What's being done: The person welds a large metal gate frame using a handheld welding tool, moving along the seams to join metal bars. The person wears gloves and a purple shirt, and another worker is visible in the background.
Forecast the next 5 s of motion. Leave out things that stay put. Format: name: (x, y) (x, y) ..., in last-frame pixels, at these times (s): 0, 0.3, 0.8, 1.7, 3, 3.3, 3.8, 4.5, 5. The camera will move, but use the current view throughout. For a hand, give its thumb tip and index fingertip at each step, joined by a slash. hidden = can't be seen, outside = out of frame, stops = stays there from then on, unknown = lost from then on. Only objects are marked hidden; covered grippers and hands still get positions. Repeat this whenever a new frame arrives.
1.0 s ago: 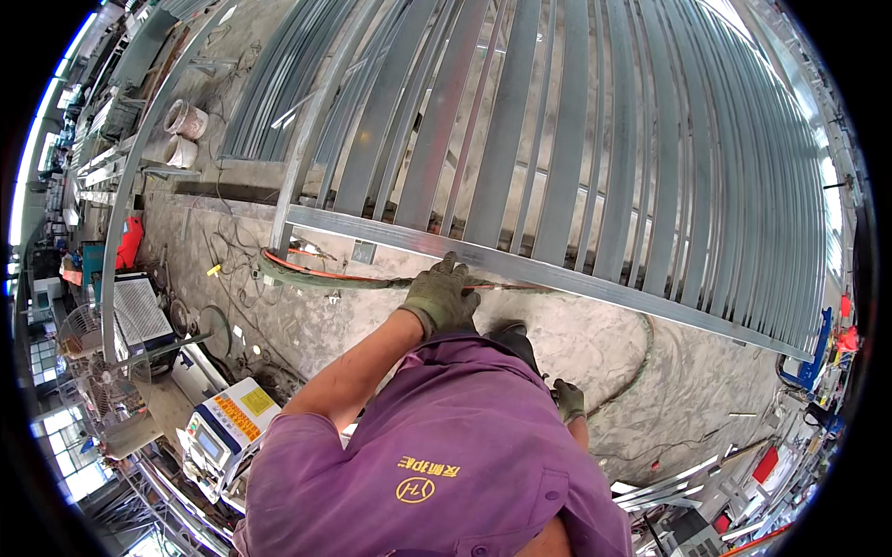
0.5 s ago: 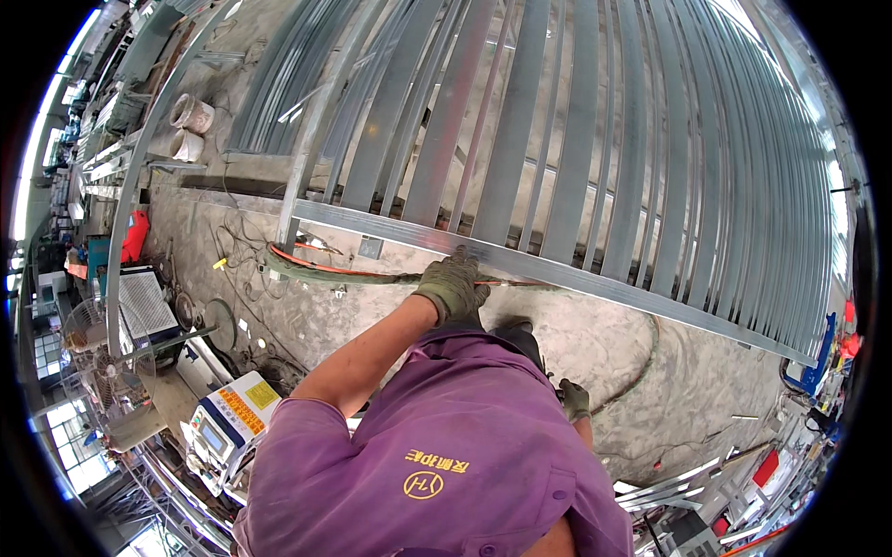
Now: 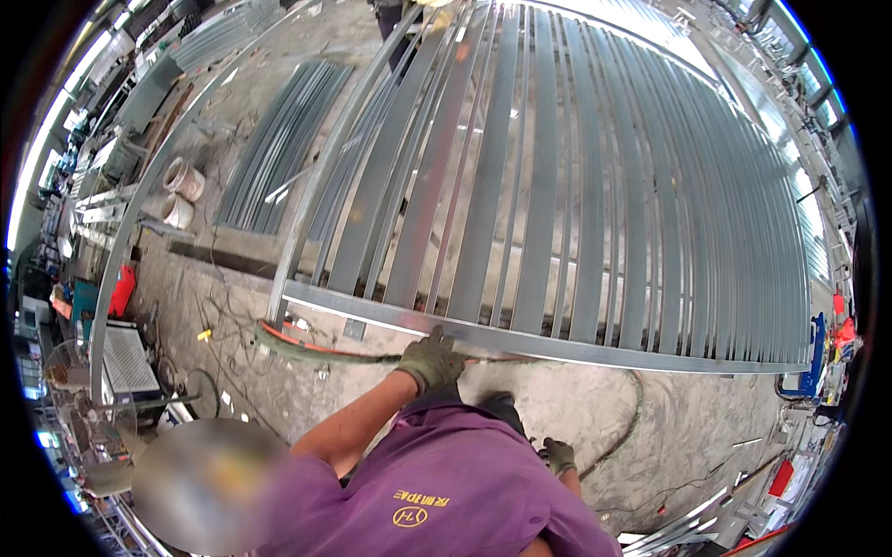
left hand: (464, 364)/(447, 339) (472, 358)/(457, 330) (647, 512)/(707, 500) (525, 377)/(553, 345) (395, 357)/(394, 360) stops
right hand: (545, 438)/(541, 444) (541, 438)/(537, 444) (538, 447)/(534, 452) (536, 442)/(530, 451) (524, 439)/(522, 448) stops

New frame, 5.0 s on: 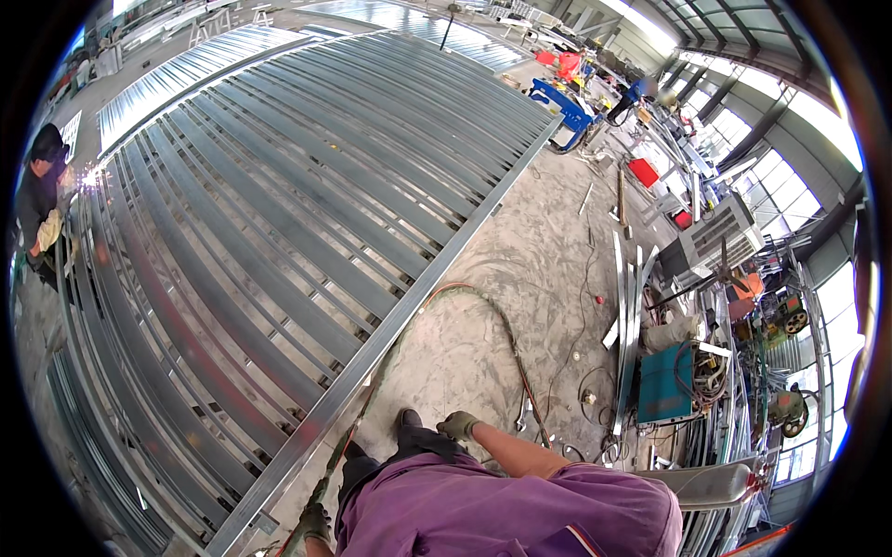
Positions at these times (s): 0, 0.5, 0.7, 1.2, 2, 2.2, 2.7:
right hand: (436, 429)/(444, 433) (436, 429)/(443, 434) (437, 429)/(444, 434) (437, 428)/(442, 433) (446, 421)/(451, 428) (445, 418)/(450, 423) (452, 403)/(455, 405)

